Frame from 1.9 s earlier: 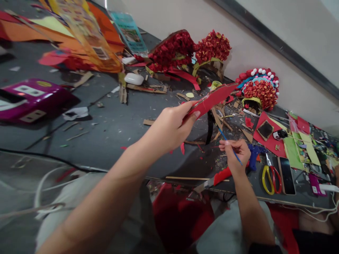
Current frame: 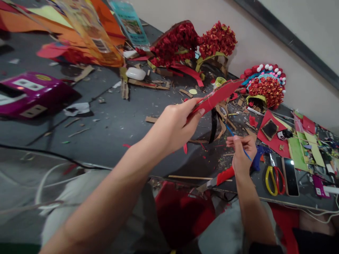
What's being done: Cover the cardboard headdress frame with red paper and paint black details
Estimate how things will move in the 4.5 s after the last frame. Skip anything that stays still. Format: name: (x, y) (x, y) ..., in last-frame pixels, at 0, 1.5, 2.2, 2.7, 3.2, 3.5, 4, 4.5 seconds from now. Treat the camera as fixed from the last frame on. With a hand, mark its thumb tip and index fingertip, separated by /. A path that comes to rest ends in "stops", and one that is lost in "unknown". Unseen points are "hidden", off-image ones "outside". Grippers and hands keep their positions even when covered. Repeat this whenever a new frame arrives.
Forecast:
left hand: (200, 112)/(204, 110) (200, 111)/(202, 113) (199, 111)/(203, 112) (199, 112)/(203, 111) (199, 111)/(205, 109) (199, 111)/(203, 112) (199, 112)/(203, 111) (199, 111)/(200, 116)
right hand: (236, 134)/(238, 143) (232, 137)/(236, 146) (236, 137)/(240, 146) (236, 140)/(240, 148) (232, 140)/(237, 148) (233, 142)/(237, 150) (232, 142)/(236, 149) (234, 140)/(238, 147)

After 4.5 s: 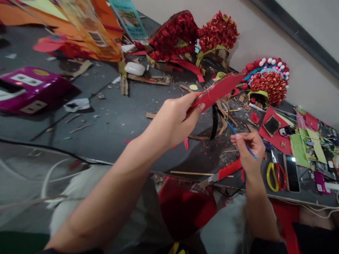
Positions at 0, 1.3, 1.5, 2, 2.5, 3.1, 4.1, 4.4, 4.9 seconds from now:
thin blue paintbrush: (241, 138) (235, 150) (240, 146) (239, 147) (240, 147) (234, 151) (238, 150) (235, 151) (231, 152)
right hand: (235, 136)/(240, 143) (230, 149)/(238, 155) (233, 143)/(238, 150) (233, 145)/(238, 153) (233, 144)/(238, 152) (230, 149)/(237, 157) (232, 146)/(236, 156) (231, 149)/(235, 157) (228, 151)/(234, 159)

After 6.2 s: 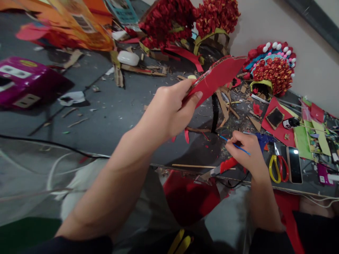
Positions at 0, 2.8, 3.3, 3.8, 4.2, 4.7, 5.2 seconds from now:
red paper-covered cardboard headdress frame: (215, 82) (212, 90) (212, 90) (212, 85) (210, 83) (212, 80) (224, 95)
thin blue paintbrush: (234, 144) (258, 130) (246, 121) (245, 123) (248, 126) (254, 135) (262, 138)
right hand: (230, 143)/(237, 150) (253, 126)/(255, 131) (242, 116)/(244, 124) (239, 119)/(245, 126) (243, 122)/(249, 129) (247, 132)/(254, 138) (256, 135)/(261, 141)

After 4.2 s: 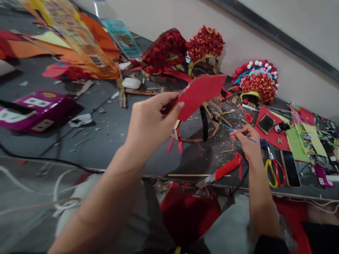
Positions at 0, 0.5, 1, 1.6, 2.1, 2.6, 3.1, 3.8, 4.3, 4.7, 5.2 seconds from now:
red paper-covered cardboard headdress frame: (199, 98) (199, 96) (211, 107) stops
thin blue paintbrush: (237, 133) (243, 140) (249, 141) (260, 140) (242, 147) stops
left hand: (180, 104)/(182, 98) (179, 101)/(180, 93) (193, 109)/(195, 102) (189, 109)/(193, 101) (191, 111)/(197, 103) (193, 111)/(201, 103) (192, 109)/(198, 101) stops
right hand: (232, 129)/(239, 135) (236, 138)/(243, 143) (243, 140)/(249, 145) (255, 135)/(259, 140) (236, 147)/(237, 146) (235, 141)/(236, 142) (234, 145)/(237, 147) (236, 141)/(239, 145) (235, 143)/(238, 147) (235, 143)/(238, 148) (234, 140)/(237, 145)

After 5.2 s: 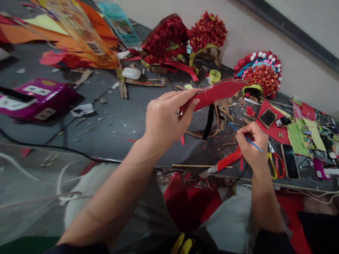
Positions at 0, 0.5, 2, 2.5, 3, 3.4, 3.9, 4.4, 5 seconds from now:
thin blue paintbrush: (245, 137) (239, 132) (237, 128) (241, 132) (234, 130) (232, 131) (237, 132) (232, 132) (235, 131)
left hand: (196, 100)/(200, 91) (192, 98)/(197, 90) (193, 99)/(197, 91) (191, 97)/(194, 88) (191, 97)/(194, 89) (191, 97)/(194, 88) (190, 97)/(193, 88) (190, 97)/(194, 89) (193, 98)/(196, 90)
right hand: (237, 132)/(240, 136) (232, 129)/(236, 133) (232, 122)/(236, 126) (234, 125)/(239, 129) (229, 128)/(232, 131) (227, 128)/(227, 131) (231, 129)/(232, 133) (227, 131)/(227, 135) (229, 129)/(228, 134)

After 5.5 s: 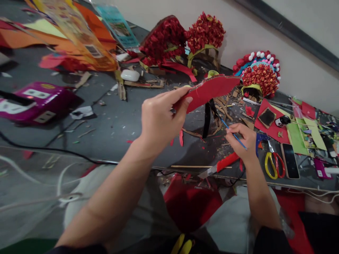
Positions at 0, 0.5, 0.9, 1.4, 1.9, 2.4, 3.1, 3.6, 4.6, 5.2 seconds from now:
right hand: (228, 132)/(229, 136) (230, 133)/(231, 138) (230, 135)/(230, 140) (230, 133)/(231, 139) (233, 133)/(234, 139) (233, 132)/(233, 137) (232, 133)/(233, 139) stops

